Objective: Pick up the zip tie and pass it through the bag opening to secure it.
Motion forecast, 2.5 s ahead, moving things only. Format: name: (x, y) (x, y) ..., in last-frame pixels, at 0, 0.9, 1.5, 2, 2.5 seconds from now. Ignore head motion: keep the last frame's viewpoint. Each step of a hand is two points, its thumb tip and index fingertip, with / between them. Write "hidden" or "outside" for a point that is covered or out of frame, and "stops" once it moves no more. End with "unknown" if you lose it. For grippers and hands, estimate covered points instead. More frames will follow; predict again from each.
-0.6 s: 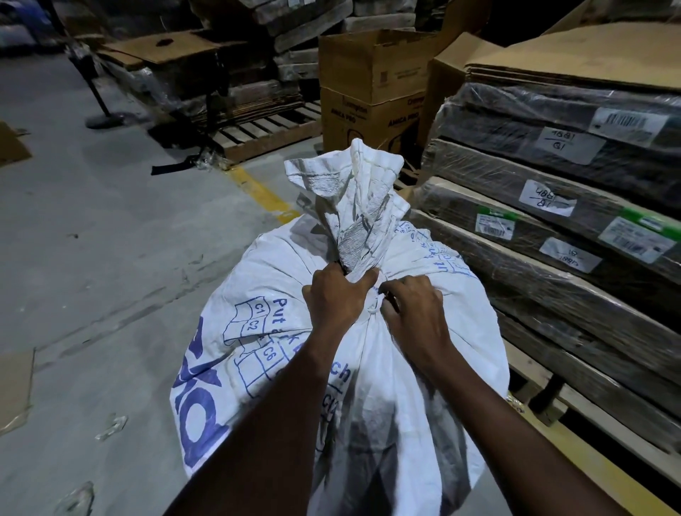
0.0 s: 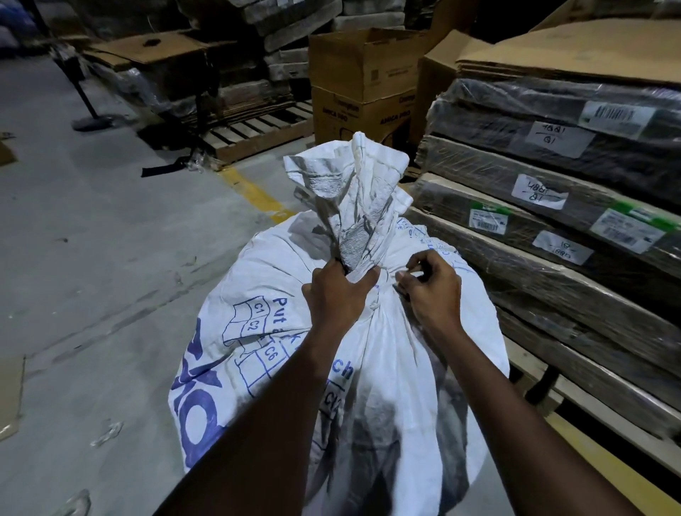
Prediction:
white woven sack with blue print: (343, 340) (339, 334) (335, 320) (336, 328) (636, 471)
thin white zip tie: (387, 279) (382, 271) (368, 284) (370, 304) outside
left hand: (375, 262)/(355, 264) (380, 261)/(346, 259) (322, 288)/(298, 281) (324, 299)/(320, 304) (676, 352)/(627, 356)
right hand: (399, 275)/(407, 270) (386, 264)/(410, 242) (405, 274)/(404, 285) (399, 282)/(407, 296) outside

